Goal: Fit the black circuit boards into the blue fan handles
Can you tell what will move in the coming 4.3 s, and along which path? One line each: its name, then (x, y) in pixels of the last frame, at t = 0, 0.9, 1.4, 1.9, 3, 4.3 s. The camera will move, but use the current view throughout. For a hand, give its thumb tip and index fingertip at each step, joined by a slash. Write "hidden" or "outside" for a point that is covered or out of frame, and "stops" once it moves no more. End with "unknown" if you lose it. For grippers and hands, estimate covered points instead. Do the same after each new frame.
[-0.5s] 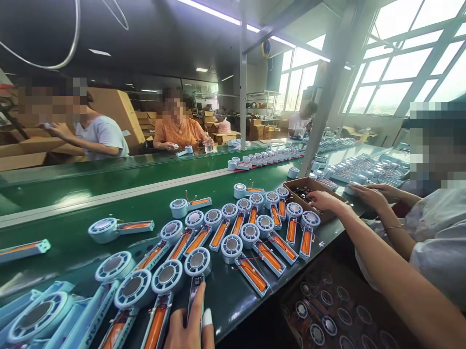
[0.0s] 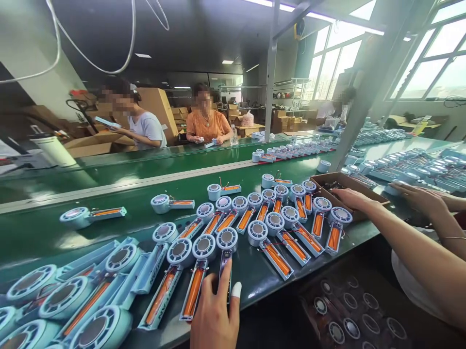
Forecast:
blue handheld fan with open handle: (269, 248) (269, 248) (269, 248) (264, 267) (265, 268) (259, 269)
left hand: (226, 287)/(228, 260) (261, 292)/(257, 263) (246, 280)/(248, 272) (246, 288)/(255, 296) (242, 294)/(255, 293) (234, 298)/(247, 263)

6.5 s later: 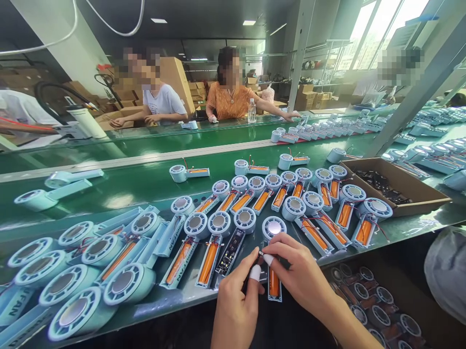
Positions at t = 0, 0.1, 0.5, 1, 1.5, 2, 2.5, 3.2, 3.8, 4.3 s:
blue handheld fan with open handle: (275, 254) (274, 253) (275, 256) (274, 257) (273, 256) (276, 256) (274, 257) (276, 255) (273, 275) (262, 266)
black circuit board: (259, 264) (260, 264) (257, 264) (255, 265) (253, 267) (254, 269) (257, 265) (275, 273) (295, 282) hidden
left hand: (255, 269)/(259, 250) (256, 268)/(261, 250) (258, 269)/(263, 250) (250, 275)/(264, 248) (248, 275)/(253, 248) (252, 273)/(258, 261) (251, 278)/(261, 260) (253, 274)/(266, 258) (291, 281)/(287, 267) (257, 263)/(259, 252)
right hand: (270, 255)/(260, 259) (270, 254)/(261, 259) (270, 255)/(261, 247) (282, 276)/(271, 278) (269, 253)/(260, 253) (270, 262)/(262, 266) (269, 260)/(261, 265) (268, 259)/(264, 261) (293, 286)/(288, 272) (290, 264)/(280, 265)

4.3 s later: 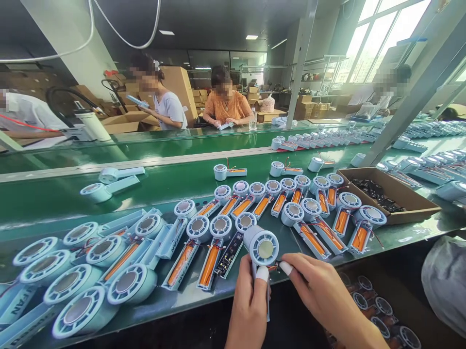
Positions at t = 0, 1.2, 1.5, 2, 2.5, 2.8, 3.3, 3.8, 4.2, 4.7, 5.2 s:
blue handheld fan with open handle: (262, 269) (273, 274) (266, 273) (264, 265) (269, 267) (270, 264) (278, 244) stops
black circuit board: hidden (289, 296) (284, 292) (279, 282) (276, 284) (277, 282) (281, 255) stops
left hand: (258, 266)/(259, 256) (272, 274)/(265, 257) (258, 273)/(252, 260) (263, 274)/(253, 257) (266, 269)/(259, 256) (268, 264)/(270, 256) (240, 260)/(241, 246) (244, 270)/(245, 250) (245, 267)/(243, 253) (244, 263)/(244, 244) (243, 260)/(244, 243)
right hand: (289, 267)/(279, 268) (285, 275)/(292, 310) (280, 300)/(274, 274) (281, 293)/(274, 257) (292, 316)/(280, 263) (288, 311)/(278, 261) (289, 273)/(286, 235) (286, 273)/(281, 251) (286, 272)/(280, 253) (283, 268)/(278, 245) (281, 265)/(277, 246)

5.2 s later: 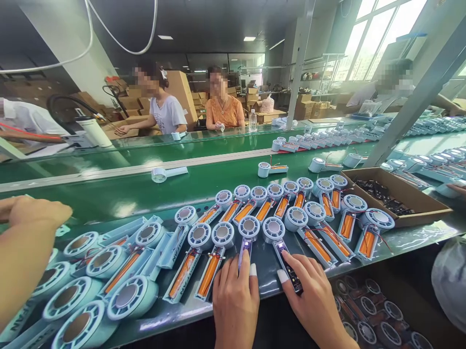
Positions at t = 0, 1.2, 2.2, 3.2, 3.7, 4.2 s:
blue handheld fan with black circuit board fitted: (246, 248) (246, 249) (273, 260) (294, 166) stops
blue handheld fan with open handle: (281, 250) (282, 251) (289, 250) (305, 165) stops
black circuit board: (288, 266) (288, 266) (297, 257) (309, 168) stops
blue handheld fan with open handle: (272, 170) (272, 170) (272, 170) (272, 170) (295, 149) (263, 249)
left hand: (246, 269)/(247, 250) (246, 269)/(247, 251) (228, 283)/(244, 273) (264, 268)/(260, 254) (257, 268)/(258, 253) (245, 268)/(245, 250)
right hand: (286, 273)/(281, 254) (286, 275)/(281, 253) (290, 273)/(286, 258) (288, 164)/(290, 160) (292, 159)/(296, 154) (276, 263)/(262, 243)

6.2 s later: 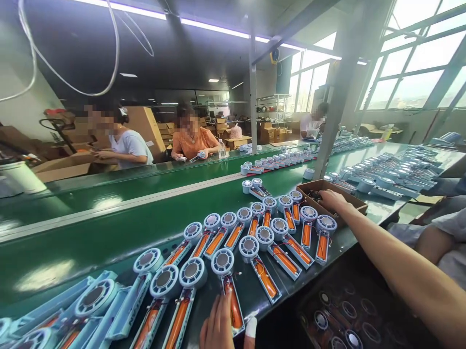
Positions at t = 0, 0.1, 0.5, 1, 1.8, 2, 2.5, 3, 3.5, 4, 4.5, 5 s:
blue handheld fan with open handle: (228, 284) (228, 284) (228, 284) (228, 284) (232, 287) (231, 288) (239, 292) (237, 295) (236, 299) (234, 302) (234, 301) (237, 303)
black circuit board: hidden hidden hidden (276, 255) (208, 321) (211, 324) (222, 313) (222, 317) (210, 321) (209, 320) (215, 310) (209, 310)
right hand: (316, 202)/(317, 197) (315, 203)/(317, 198) (323, 197)/(328, 194) (292, 243)/(282, 238) (240, 292)/(233, 291) (241, 290)/(232, 290) (252, 297)/(241, 294) (242, 288)/(236, 294) (237, 295)/(227, 302) (236, 299)/(223, 295) (235, 296)/(230, 290) (242, 310)/(224, 284)

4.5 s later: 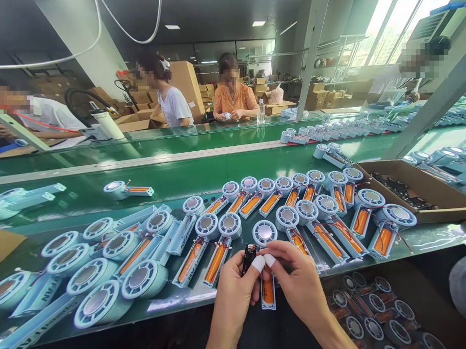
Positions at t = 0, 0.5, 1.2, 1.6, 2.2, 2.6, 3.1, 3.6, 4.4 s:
black circuit board: (248, 261) (243, 259) (240, 262) (243, 266) (248, 267) (251, 265) (250, 262) (239, 265) (242, 265)
left hand: (264, 255)/(262, 261) (263, 253)/(258, 259) (260, 256)/(258, 260) (257, 259)/(257, 259) (247, 268)/(255, 282) (241, 274)/(252, 284) (251, 266)/(255, 283) (241, 265)/(244, 255) (240, 276)/(261, 273)
right hand: (269, 256)/(264, 249) (275, 270)/(260, 242) (269, 263)/(256, 262) (266, 261)/(259, 263) (272, 265)/(263, 274) (266, 260)/(262, 269) (265, 258)/(252, 259) (284, 255)/(272, 243) (257, 253)/(244, 254)

